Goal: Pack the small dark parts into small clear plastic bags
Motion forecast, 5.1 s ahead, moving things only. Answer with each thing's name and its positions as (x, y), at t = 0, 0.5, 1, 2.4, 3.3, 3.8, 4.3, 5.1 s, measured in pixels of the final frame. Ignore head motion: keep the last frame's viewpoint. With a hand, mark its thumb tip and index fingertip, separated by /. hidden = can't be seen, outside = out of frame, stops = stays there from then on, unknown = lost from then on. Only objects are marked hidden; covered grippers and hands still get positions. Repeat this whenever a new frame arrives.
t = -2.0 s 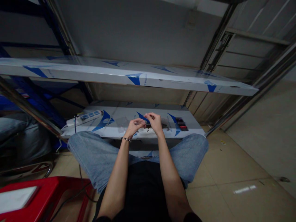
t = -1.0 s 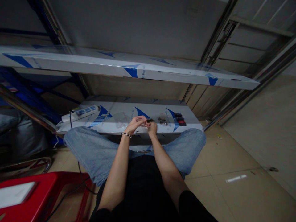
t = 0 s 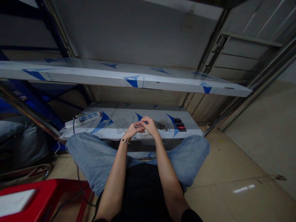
left hand: (145, 129)/(144, 128) (143, 124)/(141, 122) (144, 123)/(142, 123) (147, 126)/(146, 124) (144, 123)/(144, 125) (145, 123)/(146, 124) (143, 123)/(145, 124) (145, 128)/(144, 127)
right hand: (139, 122)/(139, 125) (150, 126)/(149, 125) (148, 130)/(148, 130) (140, 121)/(139, 121) (148, 131)/(145, 130) unknown

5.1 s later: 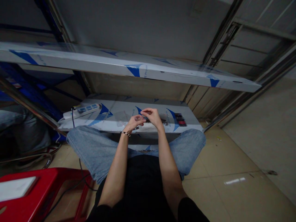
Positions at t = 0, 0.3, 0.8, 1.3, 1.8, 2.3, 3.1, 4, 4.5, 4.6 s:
small clear plastic bag: (138, 119) (138, 118) (135, 119) (142, 118) (141, 115) (142, 114) (141, 117) (140, 114) (138, 113) (138, 113)
left hand: (146, 121)/(144, 120) (145, 120)/(143, 119) (139, 115)/(140, 115) (142, 125)/(141, 126) (142, 121)/(140, 122) (141, 121)/(139, 121) (141, 122)/(139, 121) (141, 121)/(140, 119) (140, 119)/(140, 118) (140, 118)/(139, 117)
right hand: (141, 113)/(141, 113) (137, 114)/(137, 115) (136, 124)/(135, 124) (143, 121)/(144, 122) (142, 121)/(143, 119) (143, 119)/(145, 118) (140, 123)/(141, 121) (144, 118)/(144, 118) (144, 117)/(145, 115) (143, 116)/(144, 115)

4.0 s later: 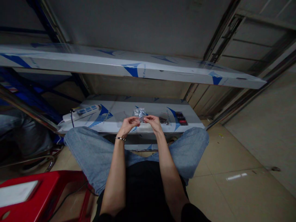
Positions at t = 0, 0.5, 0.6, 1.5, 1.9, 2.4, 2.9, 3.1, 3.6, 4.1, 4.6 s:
small clear plastic bag: (140, 115) (138, 114) (138, 113) (137, 114) (135, 116) (135, 117) (134, 118) (132, 118) (133, 118) (136, 118) (137, 121)
left hand: (141, 122)/(140, 119) (141, 120)/(140, 119) (140, 119)/(140, 118) (142, 119)/(140, 118) (139, 116)/(139, 113) (140, 116)/(139, 115) (138, 116)/(139, 116) (137, 115)/(137, 115) (135, 114)/(138, 114) (136, 114)/(141, 117) (143, 123)/(144, 120)
right hand: (144, 119)/(145, 118) (144, 118)/(145, 116) (143, 117)/(145, 116) (141, 118)/(143, 115) (139, 120)/(141, 117) (148, 120)/(148, 118) (147, 121)/(148, 121) (147, 121)/(148, 121) (147, 121)/(147, 120) (150, 112)/(150, 112) (140, 118)/(139, 118)

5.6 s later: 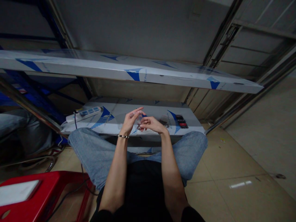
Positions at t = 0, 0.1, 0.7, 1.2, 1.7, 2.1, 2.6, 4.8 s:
small clear plastic bag: (139, 120) (139, 117) (142, 112) (141, 116) (140, 115) (139, 116) (142, 118) (163, 119)
left hand: (140, 113)/(144, 111) (141, 113)/(143, 110) (143, 120)/(142, 118) (138, 111)/(139, 113) (136, 112)/(136, 113) (136, 112)/(136, 115) (140, 112)/(139, 118) (109, 119)/(112, 118)
right hand: (139, 127)/(139, 124) (141, 124)/(141, 123) (145, 115)/(144, 117) (143, 120)/(146, 119) (145, 111)/(145, 115) (144, 111)/(143, 115) (144, 111)/(143, 116) (162, 109)/(162, 110)

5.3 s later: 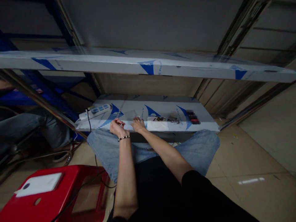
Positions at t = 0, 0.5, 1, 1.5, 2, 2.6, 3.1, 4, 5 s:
small clear plastic bag: (133, 118) (142, 114) (155, 113) (155, 117) (154, 120) (149, 120) (147, 119) (152, 118) (151, 119)
left hand: (116, 121)/(117, 119) (135, 114)/(136, 114) (147, 115)/(146, 115) (154, 120)/(153, 109) (152, 123)/(157, 117) (148, 120)/(150, 117) (150, 119)/(150, 118) (156, 118)/(154, 118) (156, 118)/(154, 118)
right hand: (131, 124)/(133, 120) (145, 111)/(144, 110) (159, 112)/(160, 113) (154, 115)/(153, 114) (152, 122)/(151, 120) (164, 117)/(162, 116) (154, 120)/(153, 120) (153, 113)/(152, 114) (155, 110)/(153, 110)

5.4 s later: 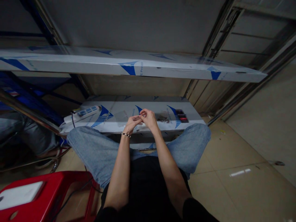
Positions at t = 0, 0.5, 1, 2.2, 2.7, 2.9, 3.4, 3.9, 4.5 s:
small clear plastic bag: (136, 119) (136, 119) (135, 117) (137, 113) (138, 114) (139, 115) (142, 114) (142, 113) (143, 110)
left hand: (144, 119)/(144, 118) (141, 117)/(141, 118) (136, 111)/(135, 110) (141, 120)/(140, 121) (137, 122)/(138, 125) (139, 122)/(138, 127) (140, 122)/(140, 124) (142, 123)/(141, 125) (143, 117)/(143, 122)
right hand: (140, 116)/(139, 114) (144, 109)/(143, 110) (138, 122)/(138, 121) (138, 118)/(140, 118) (135, 120)/(137, 123) (136, 120)/(139, 123) (137, 119)/(140, 121) (138, 119)/(141, 121) (140, 115)/(141, 116)

